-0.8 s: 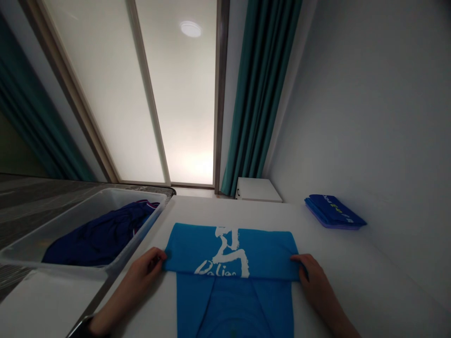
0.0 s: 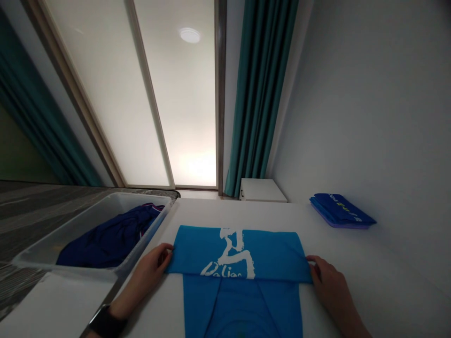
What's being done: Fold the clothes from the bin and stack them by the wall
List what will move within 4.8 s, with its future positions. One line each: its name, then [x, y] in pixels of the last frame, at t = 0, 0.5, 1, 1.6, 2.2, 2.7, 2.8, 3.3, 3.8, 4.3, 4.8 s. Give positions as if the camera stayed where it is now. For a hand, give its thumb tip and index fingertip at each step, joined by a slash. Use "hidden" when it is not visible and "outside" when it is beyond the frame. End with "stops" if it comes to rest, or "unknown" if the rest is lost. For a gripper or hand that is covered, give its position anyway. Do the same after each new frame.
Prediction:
light blue T-shirt with white print: [241, 280] [242, 277] [241, 267] [242, 272] [243, 273] [241, 276] [239, 277] [240, 276] [239, 263] stops
left hand: [175, 252]/[174, 251] [168, 253]/[171, 252] [167, 268]/[170, 269] [169, 263]/[176, 255] [209, 251]/[212, 232] [209, 250]/[211, 231] [209, 250]/[211, 231] [209, 248]/[211, 230] [211, 234]/[212, 220] [203, 234]/[205, 220] [215, 247]/[221, 228]
right hand: [311, 265]/[305, 260] [228, 255]/[220, 255] [176, 243]/[178, 229] [193, 238]/[195, 224] [221, 248]/[226, 232] [259, 242]/[264, 228] [264, 242]/[269, 227] [276, 241]/[278, 228] [272, 229]/[274, 218] [262, 238]/[260, 228] [256, 243]/[252, 232]

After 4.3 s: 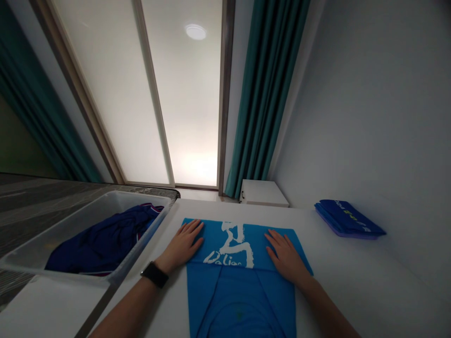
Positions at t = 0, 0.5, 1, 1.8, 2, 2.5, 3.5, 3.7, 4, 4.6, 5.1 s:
light blue T-shirt with white print: [240, 271] [241, 272] [241, 273] [241, 272] [241, 268] [241, 264] [240, 259] [240, 255] [239, 242] [240, 247] [242, 258]
left hand: [203, 239]/[206, 224] [216, 254]/[223, 234] [232, 282]/[240, 251] [230, 281]/[238, 254] [230, 277]/[237, 251] [213, 230]/[222, 223] [202, 221]/[200, 221] [203, 216]/[201, 216] [203, 203]/[203, 203] [191, 226]/[192, 227] [183, 269]/[191, 270]
right hand: [265, 246]/[264, 234] [260, 251]/[256, 238] unknown

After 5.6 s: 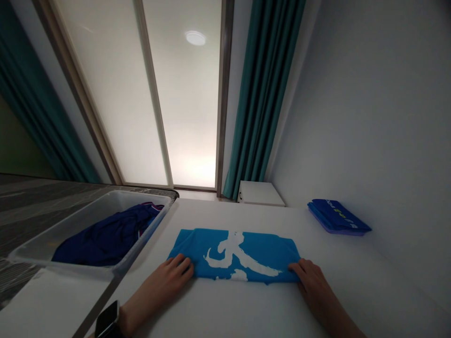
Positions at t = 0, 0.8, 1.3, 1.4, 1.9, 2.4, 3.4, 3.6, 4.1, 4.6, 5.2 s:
left hand: [181, 277]/[192, 272] [236, 264]/[240, 245] [250, 263]/[251, 245] [249, 263]/[251, 246] [248, 263]/[251, 245] [249, 264]/[249, 243] [200, 236]/[198, 224] [214, 243]/[213, 225] [227, 258]/[229, 237] [216, 239]/[219, 234] [207, 224]/[209, 222]
right hand: [303, 280]/[289, 272] [274, 259]/[265, 252] [252, 257]/[249, 242] [251, 255]/[251, 239] [267, 252]/[274, 239] [271, 254]/[281, 242] [271, 256]/[281, 243] [269, 254]/[280, 240] [253, 253]/[255, 238] [266, 243]/[262, 240] [275, 233]/[274, 232]

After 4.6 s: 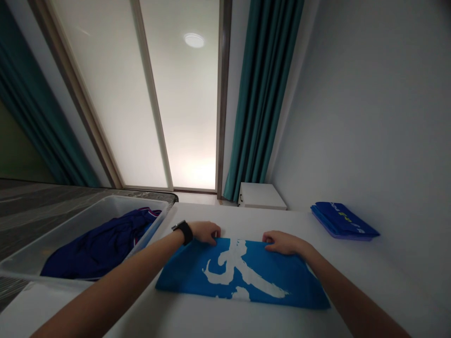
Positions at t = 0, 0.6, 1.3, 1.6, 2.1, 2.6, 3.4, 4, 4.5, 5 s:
light blue T-shirt with white print: [241, 269] [240, 255] [235, 240] [235, 250] [235, 255] [235, 256] [235, 255] [234, 259] [238, 264] [240, 264]
left hand: [216, 246]/[219, 241] [206, 230]/[208, 228] [198, 249]/[204, 249] [190, 266]/[198, 267] [186, 272]/[197, 272] [192, 270]/[197, 273] [186, 260]/[190, 263] [171, 252]/[173, 248] [173, 273]/[180, 270] [169, 276]/[178, 274]
right hand: [268, 250]/[264, 247] [277, 239]/[277, 238] [287, 260]/[278, 260] [292, 274]/[282, 272] [295, 287]/[284, 276] [317, 286]/[306, 275] [257, 272]/[248, 267] [185, 265]/[183, 260] [192, 283]/[187, 275] [191, 285]/[189, 290]

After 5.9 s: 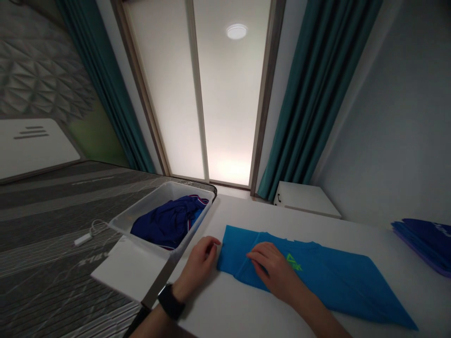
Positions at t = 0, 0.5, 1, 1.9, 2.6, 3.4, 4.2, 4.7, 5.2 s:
light blue T-shirt with white print: [296, 269] [293, 267] [290, 265] [292, 265] [292, 264] [285, 263] [282, 260] stops
left hand: [216, 245]/[221, 246] [248, 271]/[253, 246] [250, 242]/[249, 248] [254, 251]/[246, 252] [261, 267]/[263, 241] [253, 260]/[256, 235] [250, 256]/[255, 234] [246, 253]/[253, 232] [284, 262]/[291, 256]
right hand: [253, 261]/[245, 260] [270, 246]/[262, 245] [279, 238]/[272, 237] [261, 232]/[260, 234] [287, 237]/[279, 231] [366, 280]/[347, 273] [388, 331]/[372, 320] outside/[357, 330] outside/[356, 329]

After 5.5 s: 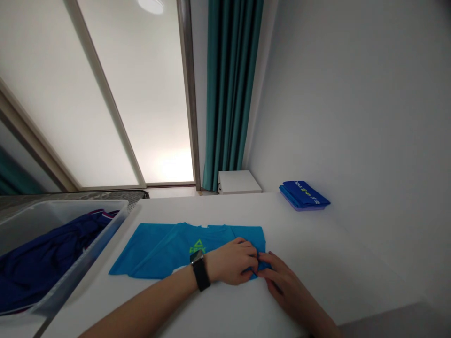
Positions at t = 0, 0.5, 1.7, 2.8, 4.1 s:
light blue T-shirt with white print: [196, 251] [196, 251] [196, 252] [201, 258] [203, 261]
left hand: [253, 274]/[256, 276] [253, 276]/[255, 278] [253, 270]/[255, 269] [168, 267]/[173, 245] [179, 231]/[180, 235]
right hand: [271, 279]/[257, 278] [268, 278]/[259, 277] [273, 264]/[264, 256] [232, 254]/[228, 235] [229, 227]/[230, 232]

